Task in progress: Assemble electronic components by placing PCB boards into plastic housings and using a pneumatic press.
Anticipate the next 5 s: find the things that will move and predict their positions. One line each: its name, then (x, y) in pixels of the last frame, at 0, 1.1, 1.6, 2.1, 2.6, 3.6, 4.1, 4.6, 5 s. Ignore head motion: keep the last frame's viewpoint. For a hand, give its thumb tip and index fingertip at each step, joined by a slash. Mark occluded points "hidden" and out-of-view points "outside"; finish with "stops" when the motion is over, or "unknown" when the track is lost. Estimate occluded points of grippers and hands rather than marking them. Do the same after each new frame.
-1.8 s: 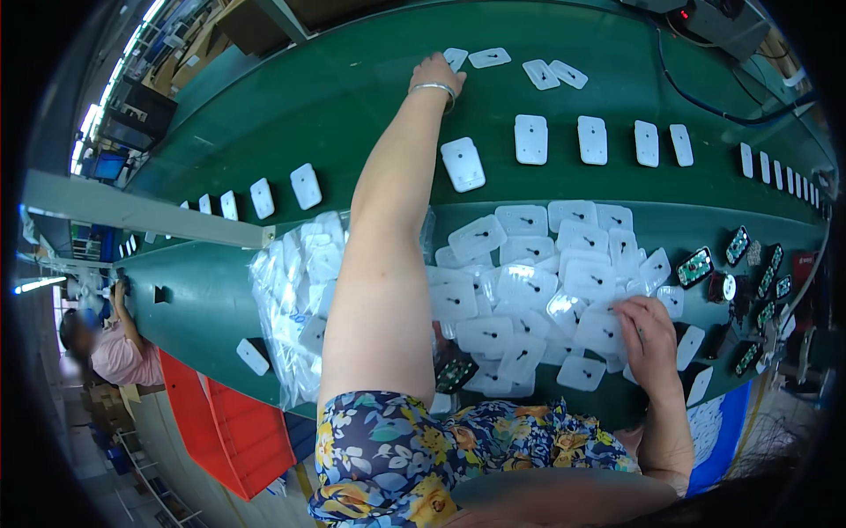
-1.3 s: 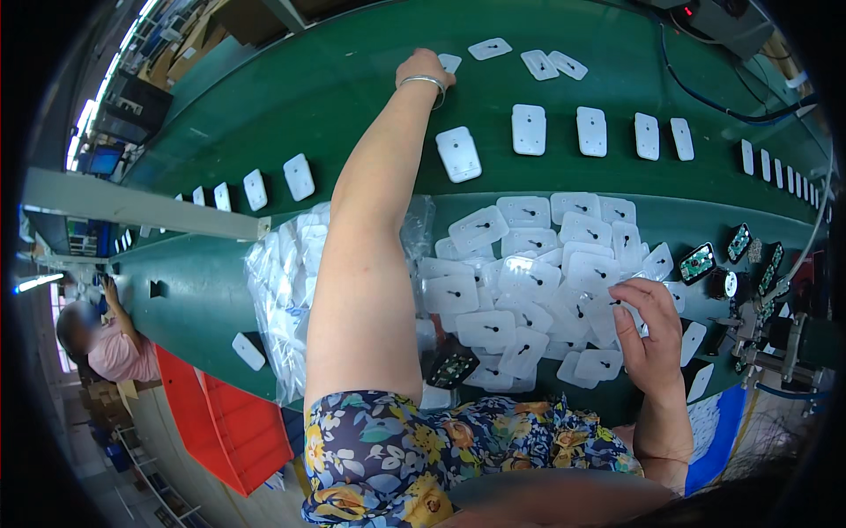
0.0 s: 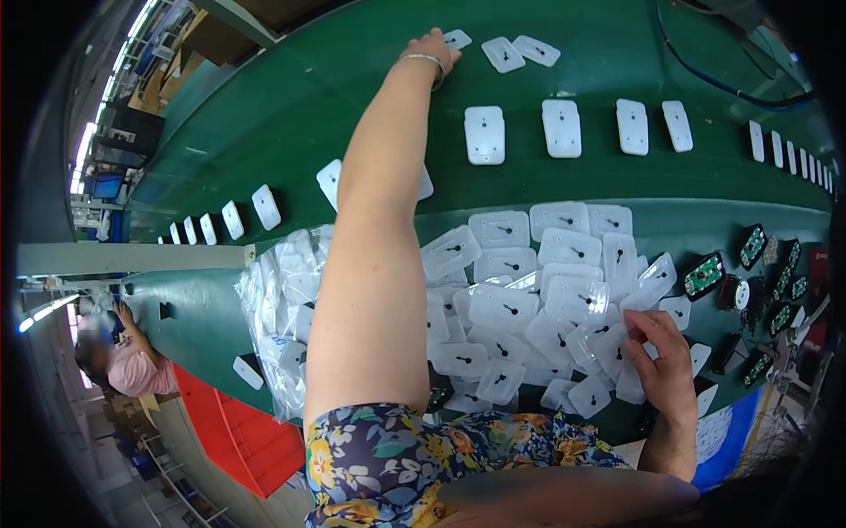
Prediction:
white plastic cover plate: (502, 54) (502, 54) (488, 55) (442, 89) (492, 126) hidden hidden hidden hidden
white plastic cover plate: (537, 50) (526, 56) (528, 50) (526, 42) (608, 324) hidden hidden hidden hidden
black housing with white cover: (485, 135) (485, 135) (485, 135) (485, 135) (485, 135) (485, 167) (461, 163) (437, 178) (539, 372)
left hand: (462, 56)/(439, 38) (550, 290)/(557, 259) (470, 71)/(501, 47) (443, 111)/(431, 92) (487, 178)/(466, 129) (466, 169)/(438, 122) (451, 173)/(450, 141) (434, 197)/(424, 164) (523, 442)/(538, 373)
right hand: (636, 345)/(639, 315) (559, 84)/(562, 63) (519, 60)/(530, 43) (524, 72)/(550, 61) (622, 406)/(637, 380) (531, 311)/(544, 268) (464, 205)/(483, 210) (461, 242)/(463, 205) (560, 449)/(585, 378)

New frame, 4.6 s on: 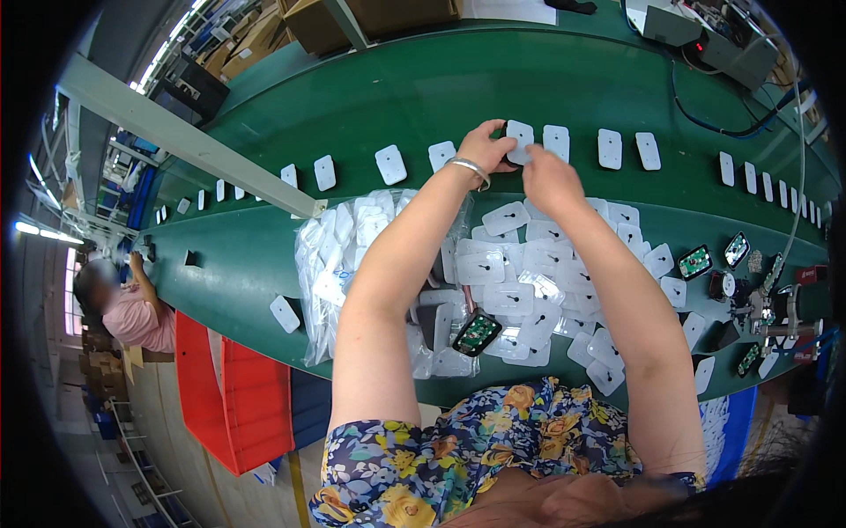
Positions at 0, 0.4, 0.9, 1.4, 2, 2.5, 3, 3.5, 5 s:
black housing with white cover: (518, 141) (587, 241) (600, 316) (599, 322) (598, 327) (577, 330) (586, 340) (600, 344) (597, 323)
pneumatic screwdriver press with hoses: (806, 306) (806, 306) (806, 306) (806, 306) (806, 306) (806, 306) (786, 286) (750, 317) (748, 325)
left hand: (524, 142)/(514, 128) (597, 262)/(599, 222) (617, 341)/(617, 289) (616, 350)/(620, 303) (614, 355)/(618, 310) (610, 348)/(614, 315) (611, 351)/(615, 327) (616, 351)/(622, 329) (607, 334)/(610, 308)
right hand: (539, 169)/(541, 150) (623, 265)/(626, 225) (635, 333)/(629, 299) (636, 338)/(627, 308) (631, 344)/(624, 314) (721, 381)/(710, 375) (831, 337)/(824, 243) (808, 352)/(796, 355) (818, 369)/(815, 356)

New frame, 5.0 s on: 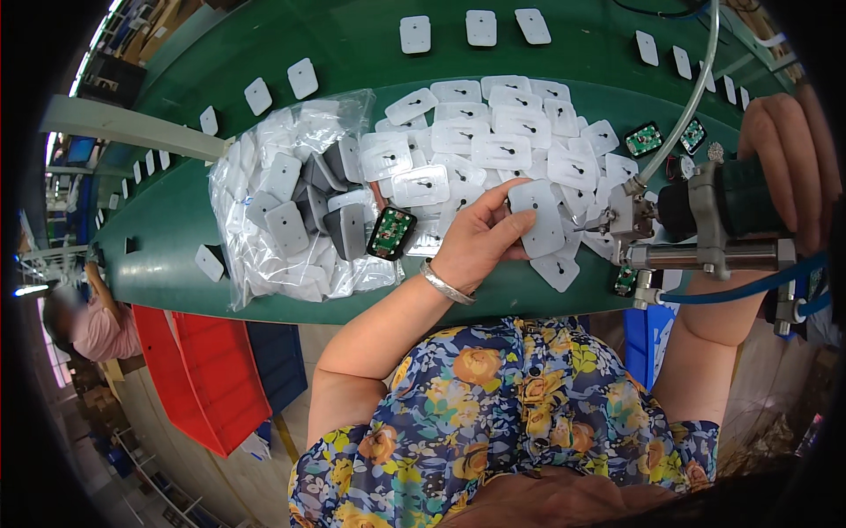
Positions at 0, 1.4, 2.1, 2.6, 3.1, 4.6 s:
black housing with white cover: (537, 218) (549, 219) (560, 222) (341, 82) hidden (310, 77)
black housing with white cover: (415, 34) (415, 34) (415, 34) (415, 34) (415, 34) (557, 257)
pneumatic screwdriver press with hoses: (734, 201) hidden (730, 235) (785, 317) (824, 273) hidden
left hand: (535, 216)/(537, 186) (550, 218)/(548, 193) (555, 217)/(553, 189) (383, 71)/(369, 57) (364, 30)/(344, 9) (565, 258)/(568, 221)

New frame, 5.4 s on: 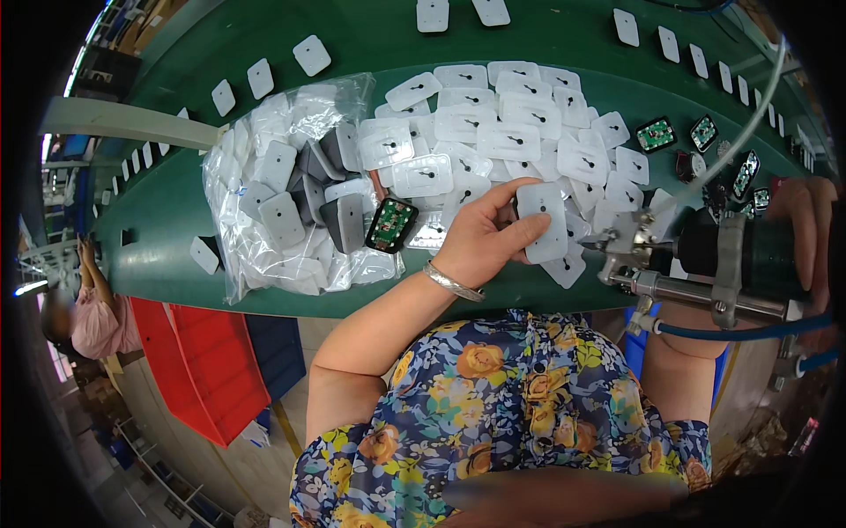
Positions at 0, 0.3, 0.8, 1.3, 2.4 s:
black housing with white cover: (542, 222) (552, 224) (554, 224) (556, 220) (485, 198)
left hand: (550, 226)/(549, 192) (561, 224)/(557, 189) (561, 222)/(555, 188) (556, 220)/(554, 190) (486, 181)/(484, 149)

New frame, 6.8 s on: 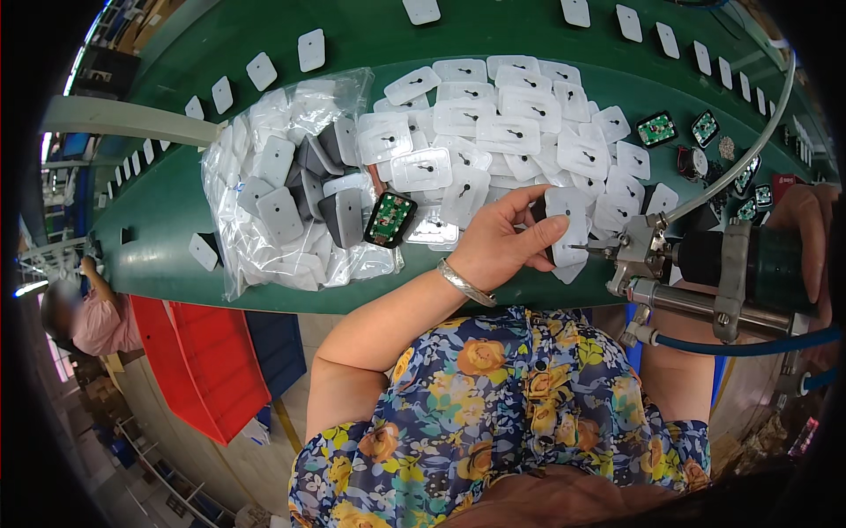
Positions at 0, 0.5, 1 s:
black housing with white cover: (566, 226) (571, 223) (465, 119)
pneumatic screwdriver press with hoses: hidden (736, 275) (796, 382)
left hand: (566, 223)/(560, 195) (570, 220)/(564, 187) (467, 109)/(458, 76)

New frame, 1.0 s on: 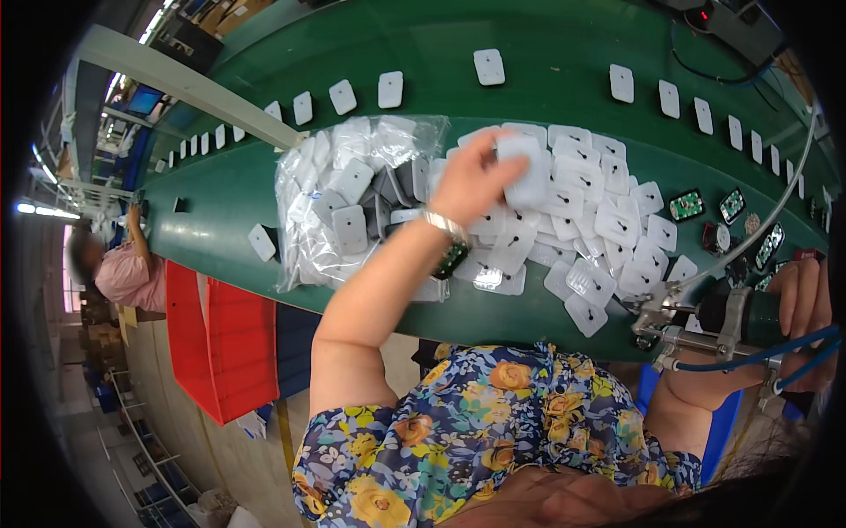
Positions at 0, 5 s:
black housing with white cover: (522, 172) (418, 85)
black housing with white cover: (489, 67) (600, 263)
left hand: (526, 164)/(520, 140) (605, 254)/(602, 253)

